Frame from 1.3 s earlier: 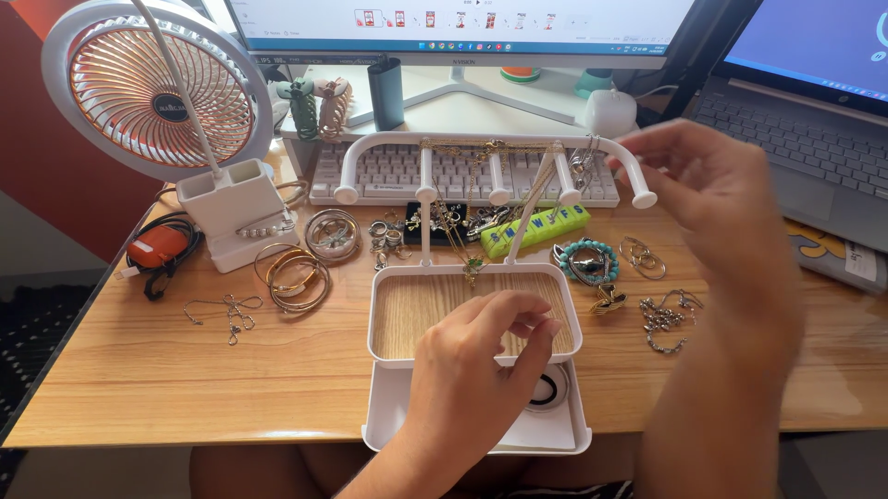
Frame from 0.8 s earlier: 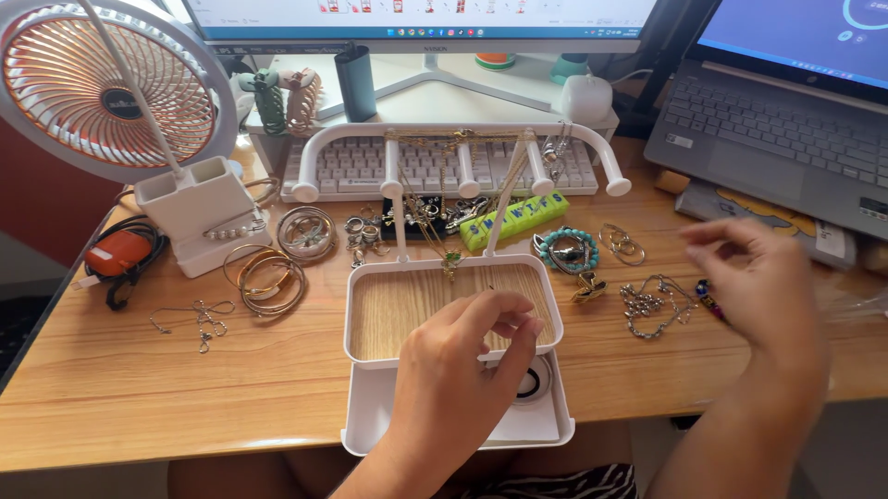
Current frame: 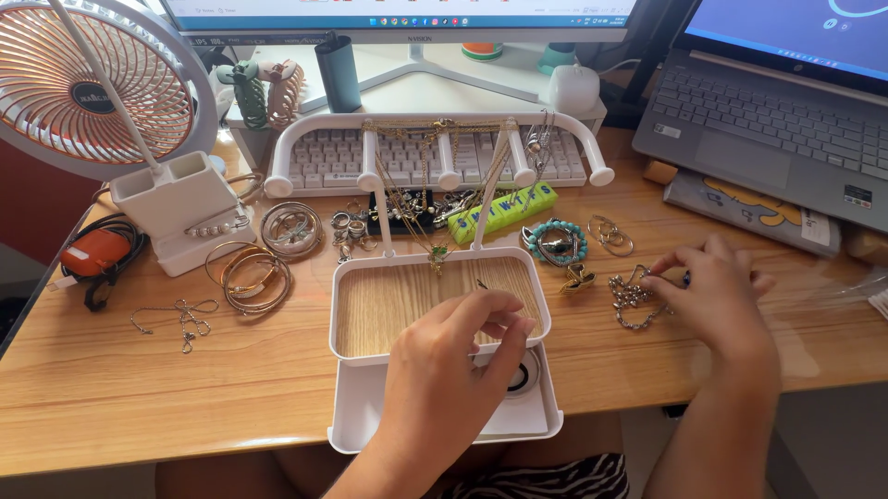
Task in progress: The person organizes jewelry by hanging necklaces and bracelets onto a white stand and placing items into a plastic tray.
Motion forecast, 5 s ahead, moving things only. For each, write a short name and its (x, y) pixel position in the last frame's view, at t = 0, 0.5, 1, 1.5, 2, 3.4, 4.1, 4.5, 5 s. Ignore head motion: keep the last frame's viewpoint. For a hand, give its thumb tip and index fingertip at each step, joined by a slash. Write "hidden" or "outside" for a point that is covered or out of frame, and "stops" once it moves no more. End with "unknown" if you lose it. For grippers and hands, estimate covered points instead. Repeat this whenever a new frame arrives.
silver beaded bracelet: (633, 298) (633, 298) (628, 299) (638, 294) (526, 359) hidden (569, 264) (603, 185) (523, 299)
left hand: (525, 325)/(511, 313) (522, 328)/(509, 315) (522, 331)/(509, 317) (524, 333)/(513, 317) (574, 386)/(561, 324) (481, 417)/(489, 378) (518, 264)/(499, 259) (576, 220)/(530, 249) (493, 287)/(465, 298)
right hand: (647, 285)/(660, 282) (645, 277)/(656, 274) (636, 296)/(638, 296) (675, 257)/(675, 247) (568, 347)/(584, 323) (560, 339)/(565, 316) (610, 244)/(626, 232) (642, 154)/(662, 139) (550, 285)/(555, 270)

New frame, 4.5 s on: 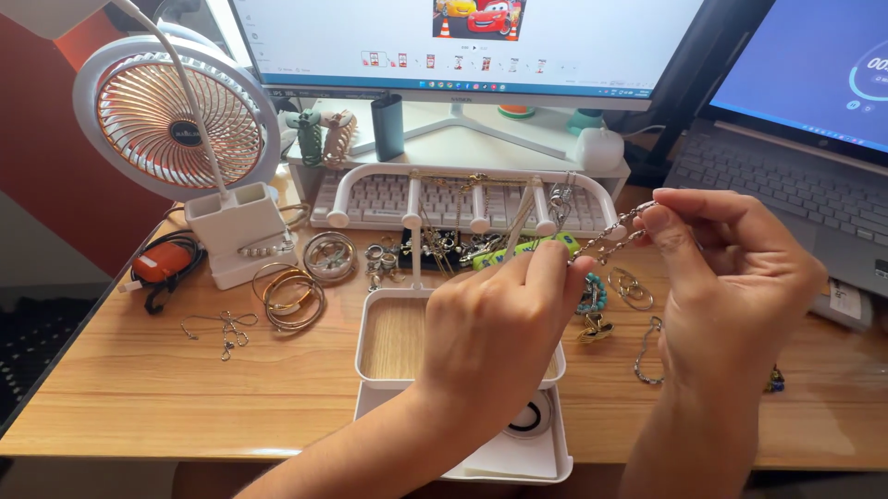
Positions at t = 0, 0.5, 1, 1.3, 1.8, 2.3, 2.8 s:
silver beaded bracelet: (610, 236) (541, 333) (499, 350) (499, 350) (499, 350) hidden hidden
thin silver chain bracelet: (648, 352) (648, 352) (648, 352) (648, 352) (649, 334) (544, 304) (569, 216)
left hand: (590, 263)/(548, 286) (514, 320)/(488, 328) (462, 339)/(447, 346) (478, 339)/(458, 345) (509, 352)/(477, 350) (596, 376)/(568, 330) (595, 291)/(596, 289)
right hand: (652, 211)/(670, 199) (568, 324)/(573, 310) (576, 317)/(582, 307) (643, 369)/(679, 361) (650, 362)/(658, 362) (660, 322)/(663, 302) (730, 283)/(721, 271)

